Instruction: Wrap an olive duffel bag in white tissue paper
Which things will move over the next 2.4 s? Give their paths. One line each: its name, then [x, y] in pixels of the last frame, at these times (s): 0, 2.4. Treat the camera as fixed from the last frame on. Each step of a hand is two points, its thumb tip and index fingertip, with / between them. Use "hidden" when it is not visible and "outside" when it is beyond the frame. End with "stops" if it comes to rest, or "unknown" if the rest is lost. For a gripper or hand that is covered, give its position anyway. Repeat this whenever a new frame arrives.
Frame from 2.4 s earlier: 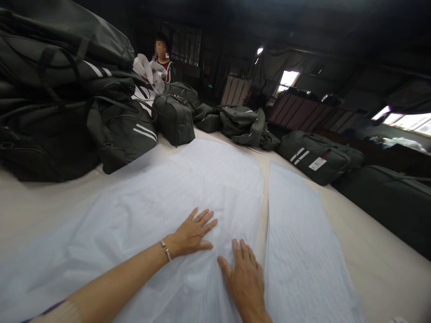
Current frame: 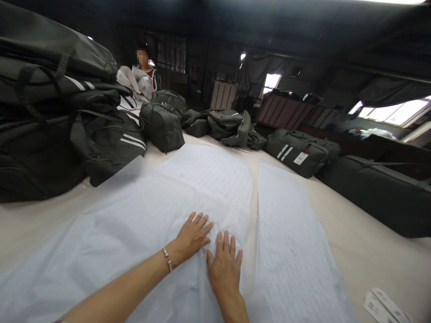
white tissue paper sheet: [152, 247] [142, 261]
left hand: [209, 238]/[214, 225] [219, 240]/[215, 232]
right hand: [212, 251]/[220, 234] [272, 262]/[276, 275]

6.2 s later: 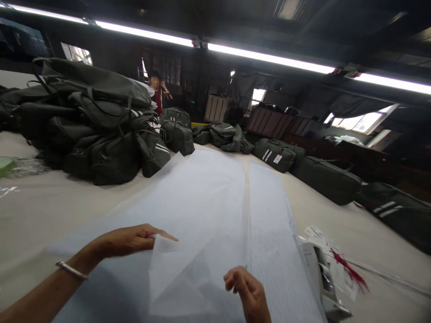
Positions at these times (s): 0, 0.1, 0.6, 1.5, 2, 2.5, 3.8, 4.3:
white tissue paper sheet: [175, 247] [178, 245] [165, 237] [165, 228] [171, 226] [174, 220] [188, 224] [181, 233]
left hand: [167, 245]/[179, 245] [172, 251]/[182, 251] [187, 276]/[199, 255] [183, 267]/[181, 236] [198, 271]/[204, 237] [199, 271]/[205, 236] [150, 251]/[161, 220] [153, 246]/[162, 219]
right hand: [232, 276]/[227, 293] [238, 262]/[229, 274] [211, 277]/[218, 260] [215, 250]/[222, 239] [214, 250]/[221, 239] [226, 184]/[229, 180] [221, 182]/[226, 178] [217, 225]/[220, 212]

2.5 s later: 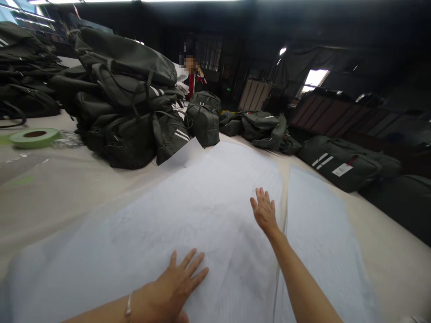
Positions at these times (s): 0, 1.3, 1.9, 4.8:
white tissue paper sheet: [172, 233] [189, 243] [178, 253] [191, 231]
left hand: outside/[209, 270] [136, 266]/[159, 225] [140, 262]/[161, 224] [197, 293]/[211, 278]
right hand: [252, 198]/[257, 190] [245, 189]/[254, 185] [229, 255]/[237, 234] unknown

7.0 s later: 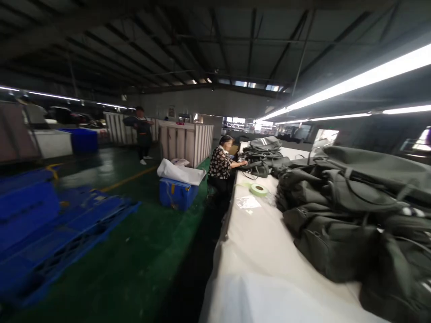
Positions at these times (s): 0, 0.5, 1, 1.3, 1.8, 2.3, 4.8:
white tissue paper sheet: [276, 303] outside outside outside outside outside outside

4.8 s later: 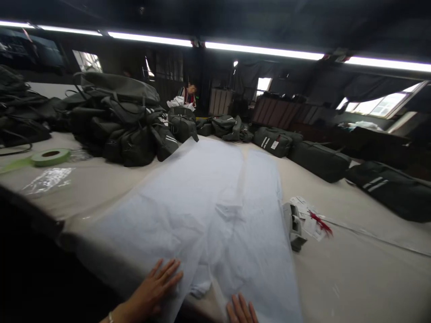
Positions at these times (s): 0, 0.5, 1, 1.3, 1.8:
white tissue paper sheet: [175, 211] [168, 209] [159, 207] [159, 215] [162, 224]

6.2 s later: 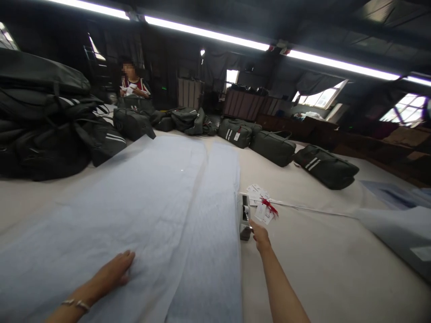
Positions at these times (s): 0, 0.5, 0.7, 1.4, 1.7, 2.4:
white tissue paper sheet: hidden [113, 228] [114, 230] [117, 236] [117, 237] [113, 225]
right hand: [250, 216]/[250, 223] [248, 230]/[249, 238] unknown

